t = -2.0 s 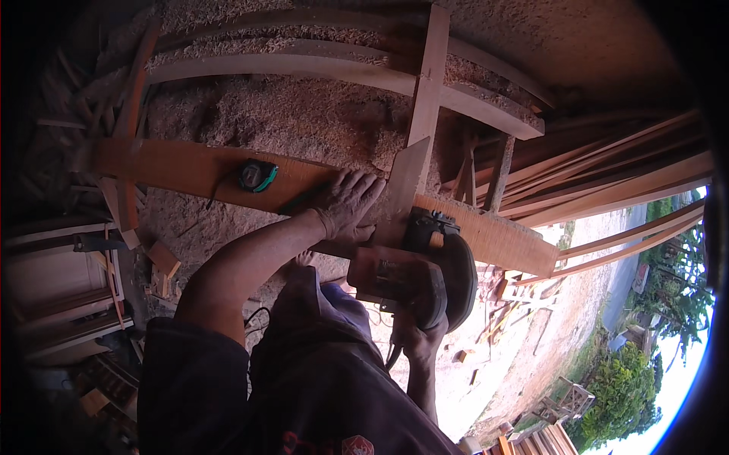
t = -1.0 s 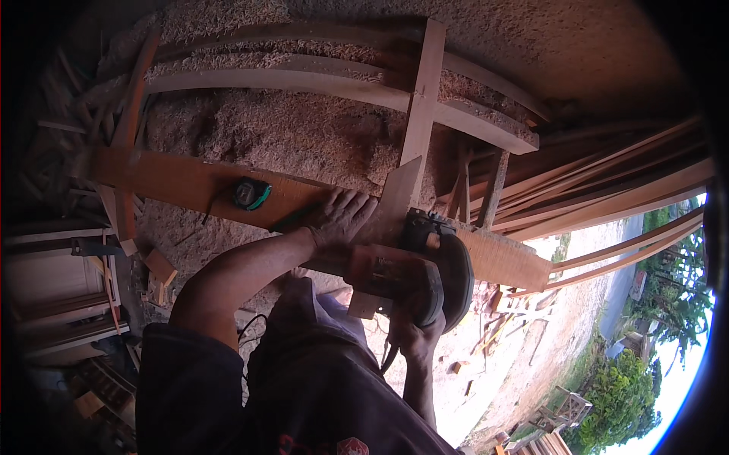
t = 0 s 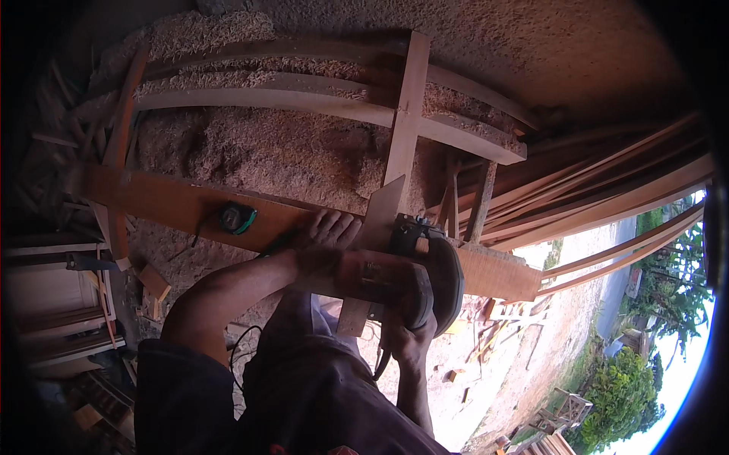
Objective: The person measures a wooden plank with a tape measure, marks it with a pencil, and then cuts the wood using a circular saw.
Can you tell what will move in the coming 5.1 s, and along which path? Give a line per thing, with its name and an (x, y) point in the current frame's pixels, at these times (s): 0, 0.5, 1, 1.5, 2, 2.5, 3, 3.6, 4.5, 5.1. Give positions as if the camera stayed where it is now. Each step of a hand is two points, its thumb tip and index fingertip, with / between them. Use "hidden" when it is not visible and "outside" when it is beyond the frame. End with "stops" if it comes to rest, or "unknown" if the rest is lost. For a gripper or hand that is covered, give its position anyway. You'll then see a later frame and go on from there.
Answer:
circular saw: (406, 280) (407, 275) (410, 270) (410, 265) (412, 260) (413, 258) (415, 254) (415, 251) (418, 248) (419, 245)
cross-shaped wooden saw guide: (372, 237) (374, 234) (375, 231) (375, 229) (378, 224) (380, 219) (380, 215) (381, 212) (384, 208) (384, 204)
left hand: (348, 272)/(363, 238) (345, 269)/(356, 227) (342, 261)/(356, 226) (345, 265)/(357, 227) (344, 270)/(359, 226) (343, 270)/(354, 224) (343, 268)/(349, 227) (345, 267)/(347, 231) (348, 268)/(337, 247) (347, 268)/(349, 227)
right hand: (389, 314)/(396, 308) (395, 304)/(397, 304) (397, 300)/(399, 299) (395, 296)/(401, 291) (401, 289)/(403, 285) (399, 289)/(406, 278) (400, 287)/(405, 276) (404, 279)/(408, 276) (406, 275)/(410, 271) (406, 273)/(412, 266)

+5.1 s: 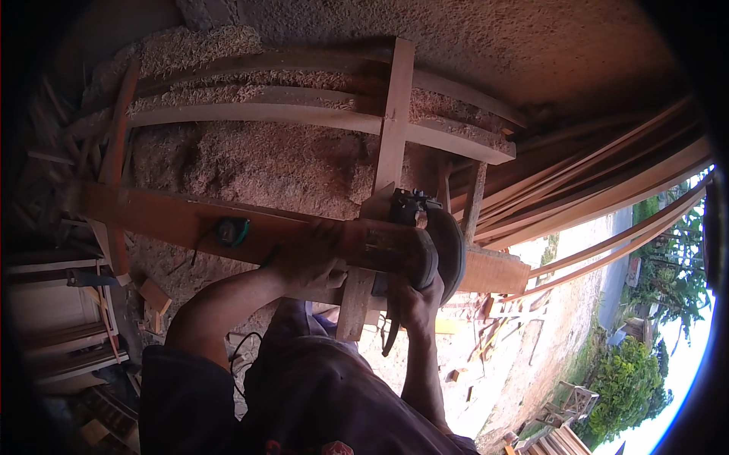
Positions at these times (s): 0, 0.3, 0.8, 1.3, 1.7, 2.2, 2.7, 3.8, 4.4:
circular saw: (410, 249) (410, 250) (413, 253) (429, 281) (470, 358) (452, 419) (422, 420) (416, 357) (393, 357)
long orange-brown wooden plank: (259, 234) (258, 234) (261, 236) (263, 238) (265, 235) (276, 220) (315, 208) hidden hidden
cross-shaped wooden saw guide: (375, 212) (375, 211) (361, 282) (356, 298) (362, 273) stops
left hand: (342, 275)/(342, 235) (341, 275)/(343, 235) (342, 273)/(347, 240) (332, 267)/(346, 231) (333, 262)/(341, 217) (321, 247)/(332, 202) (312, 236)/(315, 187) (355, 226)/(358, 178) (356, 222)/(357, 175)
right hand: (399, 277)/(404, 270) (398, 275)/(402, 263) (395, 269)/(400, 258) (390, 312)/(407, 294) (440, 379)/(458, 371) (442, 416)/(450, 411) (395, 399)/(412, 395) (390, 346)/(391, 342) (367, 343)/(371, 343)

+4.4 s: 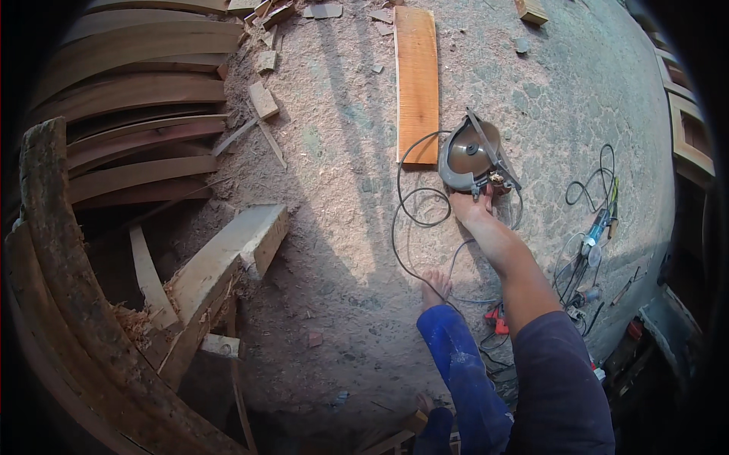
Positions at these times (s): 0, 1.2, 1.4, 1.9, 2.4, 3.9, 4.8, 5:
circular saw: (475, 157) (456, 180) stops
long orange-brown wooden plank: hidden (282, 445) (285, 440) (279, 431) (262, 409) (295, 417) stops
short orange-brown wooden board: (51, 364) (103, 424) (106, 368) (112, 396) (208, 439) outside stops
cross-shaped wooden saw guide: outside outside outside outside outside outside (59, 312) hidden
right hand: (452, 193)/(452, 186) outside (174, 443)/(157, 430) (195, 454)/(187, 423) outside/(304, 419) outside (136, 347)/(152, 323) outside/(152, 441)

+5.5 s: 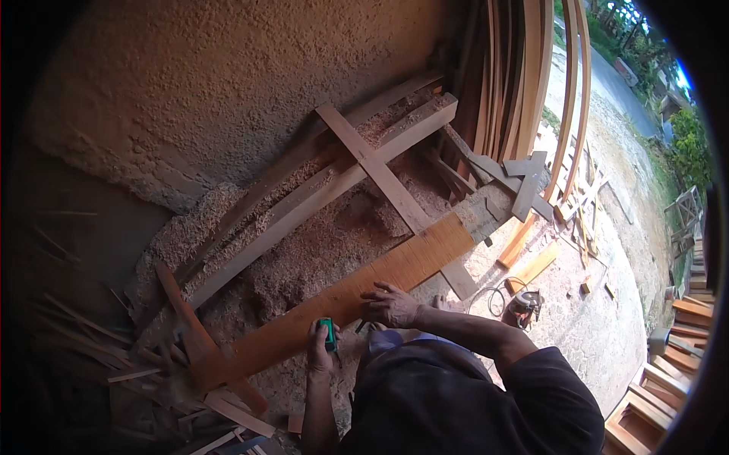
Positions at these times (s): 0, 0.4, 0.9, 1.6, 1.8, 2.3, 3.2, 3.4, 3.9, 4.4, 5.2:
green and black tape measure: (327, 333) (359, 320) (316, 334) (294, 341) (294, 341) (295, 344) (296, 344) (295, 343) (294, 344) (347, 337) (339, 258)
green pencil: (366, 317) (374, 298) (487, 215) (387, 277) (353, 292) (345, 300) (346, 300) (345, 301) (344, 298) (367, 328) (360, 248)
left hand: (328, 327)/(330, 322) (376, 327)/(363, 309) (326, 330)/(324, 330) (305, 336)/(299, 340) (304, 335)/(297, 339) (305, 334)/(298, 337) (307, 336)/(301, 338) (306, 335)/(300, 337) (305, 335)/(298, 337) (357, 320)/(360, 324) (318, 312)/(297, 297)
right hand: (377, 319)/(363, 314) (369, 317)/(372, 312) (474, 225)/(475, 229) (376, 261)/(369, 281) (333, 293)/(335, 301) (331, 317)/(332, 315) (331, 316)/(332, 314) (329, 317)/(330, 315) (328, 312)/(332, 311) (347, 333)/(358, 340) (339, 261)/(347, 258)

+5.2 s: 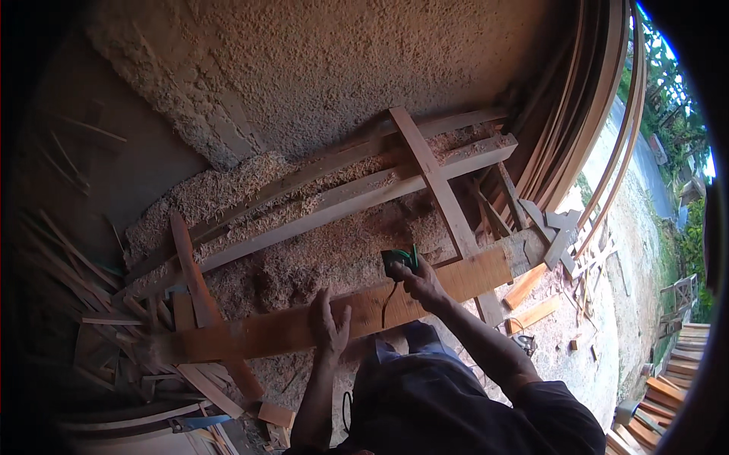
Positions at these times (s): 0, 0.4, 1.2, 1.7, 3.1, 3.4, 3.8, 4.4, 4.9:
green and black tape measure: (396, 263) (373, 181) stops
green pencil: (415, 257) (380, 174) (548, 263) (569, 264) (501, 325) (502, 325) (503, 325) (504, 324) (518, 320)
long orange-brown wooden plank: (359, 313) (341, 331) (383, 303) (379, 303) (452, 269) stops
cross-shaped wooden saw guide: (560, 239) (560, 239) (563, 235) (563, 234) (471, 280) stops
left hand: (352, 311)/(332, 290) (345, 348)/(332, 310) (336, 345)/(329, 301) (339, 344)/(340, 299) (458, 306)/(437, 261) (458, 298)/(441, 259) stops
right hand: (394, 265)/(398, 264) (369, 182)/(377, 179) (535, 258)/(536, 258) (558, 252)/(556, 257) (489, 326)/(484, 334) (489, 326)/(484, 333) (491, 324)/(486, 332) (490, 324)/(486, 332) (520, 306)/(505, 311)

